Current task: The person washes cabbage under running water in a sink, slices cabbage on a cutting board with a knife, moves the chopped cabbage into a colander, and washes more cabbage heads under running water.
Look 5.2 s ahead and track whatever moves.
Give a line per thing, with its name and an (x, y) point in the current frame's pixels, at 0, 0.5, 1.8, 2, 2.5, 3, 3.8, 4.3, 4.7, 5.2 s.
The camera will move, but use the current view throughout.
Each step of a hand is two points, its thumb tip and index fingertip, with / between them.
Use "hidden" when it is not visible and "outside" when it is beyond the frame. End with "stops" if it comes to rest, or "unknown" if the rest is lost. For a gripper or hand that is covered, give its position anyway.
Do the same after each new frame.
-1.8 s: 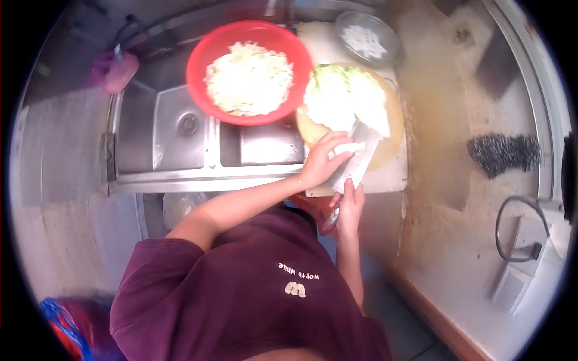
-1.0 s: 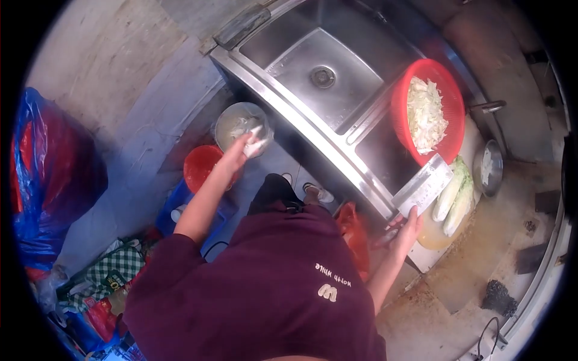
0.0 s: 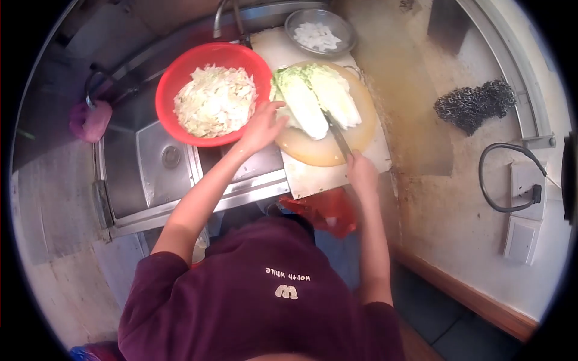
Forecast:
steel cleaver: (338, 136) (339, 105) (334, 125) (335, 126) (333, 118) (327, 106) (326, 117) (324, 107) (317, 114) (316, 119)
napa cabbage half: (301, 102) (303, 103) (308, 114) (308, 113) (308, 114) (307, 115) (309, 115) stops
left hand: (285, 120)/(280, 104) (308, 117)/(290, 94) (315, 114)/(316, 110) (315, 113)/(317, 109) (315, 115)/(316, 110) (313, 117)/(314, 113) (309, 120)/(310, 113) (310, 118)/(311, 112) (307, 118)/(309, 112) (304, 114)/(306, 109)
right hand: (350, 156)/(353, 160) (351, 126)/(353, 128) (347, 150)/(349, 152) (342, 145)/(347, 150) (341, 141)/(346, 151) (335, 125)/(340, 133) (333, 137)/(339, 146) (332, 123)/(334, 130) (318, 135)/(323, 142) (319, 142)/(324, 149)

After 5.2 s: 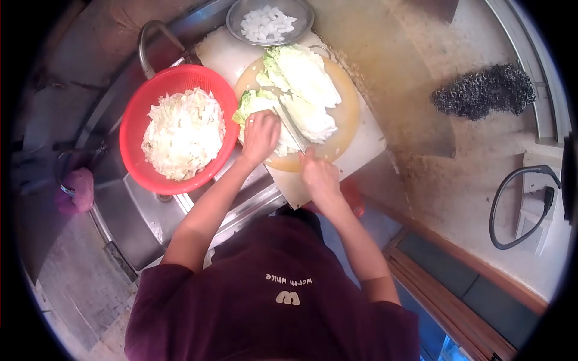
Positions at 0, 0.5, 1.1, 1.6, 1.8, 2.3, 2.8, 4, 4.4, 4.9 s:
steel cleaver: (291, 129) (290, 113) (279, 105) (264, 103) (274, 100) (262, 105) (275, 125) (270, 136) (300, 138) (324, 144)
napa cabbage half: (286, 122) (281, 121) (283, 118) (287, 114) (281, 113) (281, 110) (284, 116) (283, 112) (283, 112) (293, 120)
left hand: (277, 124)/(277, 118) (277, 133)/(277, 125) (277, 132)/(277, 123) (270, 128)/(269, 121) (268, 131)/(266, 124) (264, 137)/(264, 129) (272, 137)/(270, 128) (275, 156)/(271, 151) (267, 139)/(256, 122) (299, 128)/(281, 101)
right hand: (301, 155)/(310, 159) (303, 132)/(310, 137) (292, 122)/(299, 126) (275, 127)/(282, 130) (290, 119)/(297, 125) (278, 122)/(286, 125) (289, 144)/(300, 148) (286, 157)/(294, 159) (316, 163)/(322, 168) (330, 174)/(332, 174)

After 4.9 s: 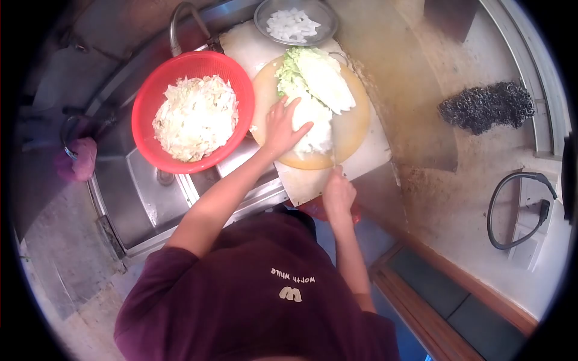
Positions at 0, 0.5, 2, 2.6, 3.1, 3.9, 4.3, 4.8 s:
steel cleaver: (333, 144) (333, 142) (307, 118) (355, 165) (303, 148) (338, 150) (355, 150) (361, 149)
napa cabbage half: (306, 118) (300, 116) (194, 103) stops
napa cabbage half: (322, 79) (322, 79) (322, 79) (322, 79) (322, 79) (320, 77) (308, 94) (305, 104)
left hand: (311, 126)/(297, 98) (319, 144)/(286, 103) (189, 113)/(174, 102) (297, 123)/(280, 99) (314, 128)/(310, 113) (341, 84)/(340, 67) (321, 106)/(317, 88) (324, 93)/(318, 82)
right hand: (335, 174)/(336, 175) (331, 158)/(329, 162) (311, 145)/(309, 143) (356, 180)/(352, 179) (295, 161)/(294, 165) (338, 169)/(334, 167) (353, 169)/(349, 168) (358, 168)/(353, 169)

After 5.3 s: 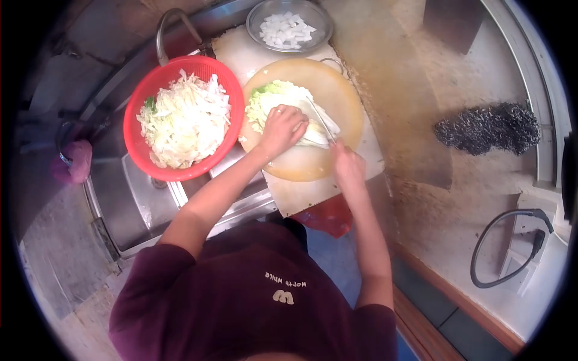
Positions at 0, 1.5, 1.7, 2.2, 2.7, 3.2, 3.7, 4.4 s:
steel cleaver: (321, 120) (313, 116) (308, 114) (306, 117) (298, 117) (292, 116) (293, 112) (278, 121)
left hand: (305, 124)/(305, 120) (297, 121)/(298, 116) (298, 121)/(299, 116) (293, 117)/(293, 112) (289, 116)/(289, 112) (284, 119)/(283, 114) (281, 124)/(280, 118) (275, 131)/(272, 125)
right hand: (333, 146)/(339, 150) (326, 149)/(330, 149) (316, 145)/(321, 145) (311, 144)/(316, 147) (308, 145)/(313, 149) (307, 145)/(313, 149) (306, 137)/(315, 142) (290, 145)/(298, 148)

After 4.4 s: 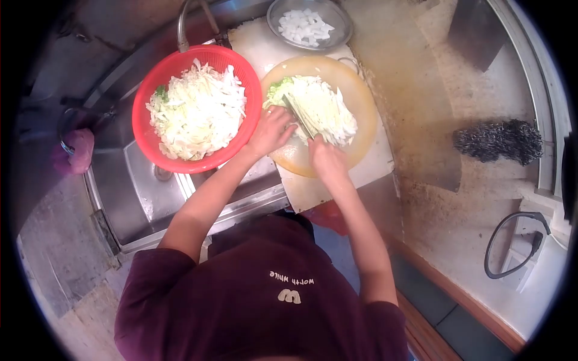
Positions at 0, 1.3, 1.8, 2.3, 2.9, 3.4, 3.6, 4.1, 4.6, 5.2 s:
steel cleaver: (299, 117) (304, 83) (289, 76) (299, 91) (320, 84) (320, 114) (348, 123) (362, 115) (342, 110) (262, 102)
napa cabbage half: (312, 109) (312, 108) (315, 106) (314, 104) (307, 113) (314, 114) (311, 115) (317, 114) (322, 107) (224, 78)
left hand: (294, 127)/(292, 120) (288, 103)/(290, 90) (289, 105)/(293, 94) (286, 104)/(288, 89) (304, 96)/(300, 88) (304, 95)/(300, 87) (305, 98)/(301, 85) (322, 122)/(281, 91) (332, 112)/(300, 81) (214, 87)/(170, 68)
right hand: (311, 142)/(317, 145) (314, 109)/(321, 115) (302, 100)/(305, 100) (310, 115)/(316, 120) (328, 106)/(332, 114) (330, 140)/(334, 145) (356, 147)/(354, 153) (361, 124)/(358, 134) (342, 123)/(340, 129) (250, 95)/(261, 98)

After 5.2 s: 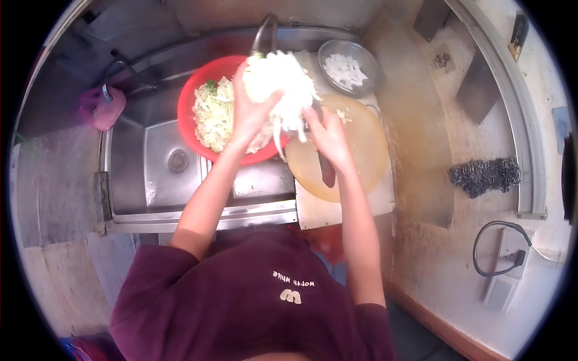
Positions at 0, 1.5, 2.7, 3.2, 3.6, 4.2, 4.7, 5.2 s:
steel cleaver: (312, 117) (373, 174) (348, 160) (376, 157) (354, 144) (344, 165) (311, 134) (362, 169)
napa cabbage half: (279, 91) (247, 107) stops
left hand: (280, 93)/(248, 64) (230, 86)/(229, 69) (341, 127)/(347, 117) (337, 117)/(333, 97) (346, 143)/(352, 130) (346, 164)/(343, 145) (265, 103)/(264, 90) (242, 87)/(237, 79)
right hand: (308, 108)/(310, 114) (373, 189)/(368, 192) (345, 186)/(346, 187) (374, 177)/(374, 179) (357, 168)/(357, 170) (340, 180)/(331, 184) (315, 161)/(312, 170) (359, 190)/(355, 193)

